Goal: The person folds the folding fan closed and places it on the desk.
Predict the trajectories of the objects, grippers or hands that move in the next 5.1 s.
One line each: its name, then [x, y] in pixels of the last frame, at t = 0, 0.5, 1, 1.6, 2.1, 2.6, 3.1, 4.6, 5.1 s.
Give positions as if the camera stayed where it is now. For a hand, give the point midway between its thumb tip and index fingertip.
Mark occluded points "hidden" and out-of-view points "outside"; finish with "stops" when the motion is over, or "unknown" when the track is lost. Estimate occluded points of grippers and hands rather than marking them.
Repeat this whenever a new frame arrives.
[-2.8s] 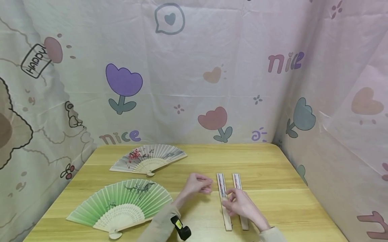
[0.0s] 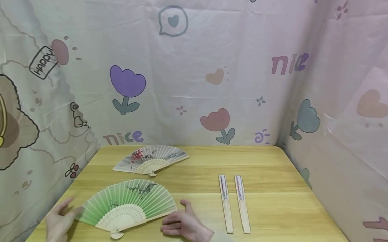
green folding fan: [125, 205] [125, 205] [124, 206] [123, 206] [126, 211] [124, 207] [131, 198] [177, 167] [185, 166]
left hand: [70, 205] [74, 217] [74, 216] [73, 219] [73, 216] [72, 204] [73, 198] [134, 169] [147, 165]
right hand: [170, 213] [170, 212] [171, 211] [170, 210] [169, 210] [169, 209] [167, 201] [184, 187] [187, 188]

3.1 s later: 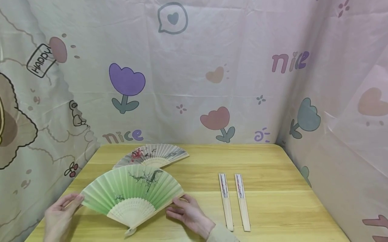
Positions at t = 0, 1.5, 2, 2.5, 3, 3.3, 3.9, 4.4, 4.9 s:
green folding fan: [133, 197] [178, 165] [186, 165] [187, 165] [187, 167] [188, 167] [186, 171] [186, 175] [187, 179]
left hand: [74, 197] [135, 168] [147, 164] [155, 165] [157, 167] [158, 168] [160, 167] [166, 167] [172, 167]
right hand: [168, 200] [185, 185] [187, 186] [191, 185] [191, 187] [190, 187] [186, 190] [183, 195] [180, 200]

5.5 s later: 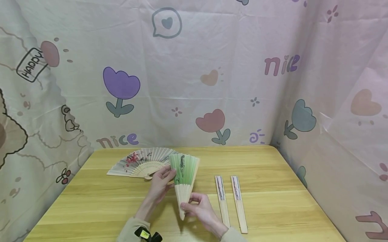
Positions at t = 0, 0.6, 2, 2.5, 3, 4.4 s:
green folding fan: [184, 184] [185, 186] [184, 193] [189, 195] [195, 198] [201, 204]
left hand: [172, 170] [177, 173] [183, 180] [187, 183] [191, 185] [195, 187]
right hand: [177, 205] [178, 209] [181, 216] [187, 217] [194, 216] [201, 214]

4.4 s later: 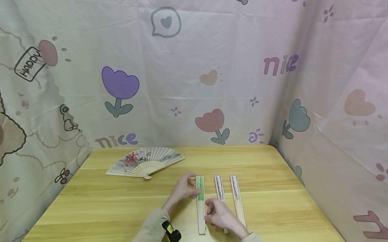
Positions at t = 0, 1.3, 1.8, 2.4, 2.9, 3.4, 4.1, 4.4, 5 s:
grey folding fan with red blossoms: [145, 162] [145, 162] [145, 162] [145, 162] [145, 162] [146, 162] [146, 163] [145, 161] [155, 158]
left hand: [194, 187] [173, 177] [148, 175] [122, 181] [119, 182] [119, 182] [122, 181] [123, 174] [131, 170]
right hand: [200, 214] [193, 192] [180, 184] [163, 178] [155, 172] [151, 170] [152, 172] [154, 174] [162, 172]

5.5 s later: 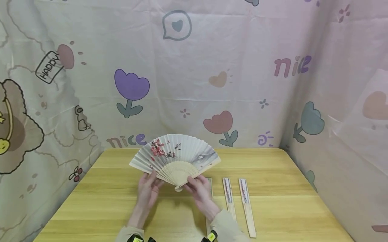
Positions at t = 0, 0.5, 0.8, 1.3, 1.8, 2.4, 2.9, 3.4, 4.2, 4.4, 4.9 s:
grey folding fan with red blossoms: [176, 161] [188, 163] [189, 163] [188, 170] [188, 176] [189, 181] [189, 187] [188, 187] stops
left hand: [151, 168] [163, 175] [166, 174] [171, 175] [175, 177] [179, 179] [181, 176] [181, 176] [182, 176] stops
right hand: [184, 176] [198, 180] [199, 180] [195, 184] [188, 192] [185, 200] [185, 207] [186, 208] [185, 210] stops

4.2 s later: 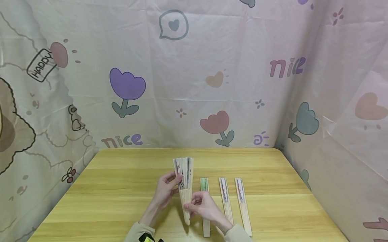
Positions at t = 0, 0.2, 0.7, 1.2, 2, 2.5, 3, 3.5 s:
grey folding fan with red blossoms: [185, 189] [185, 189] [185, 191] [184, 191] [185, 192] [184, 195] [183, 198] [185, 201]
right hand: [182, 211] [182, 211] [181, 212] [181, 213] [182, 213] [181, 216] [182, 217] [183, 220]

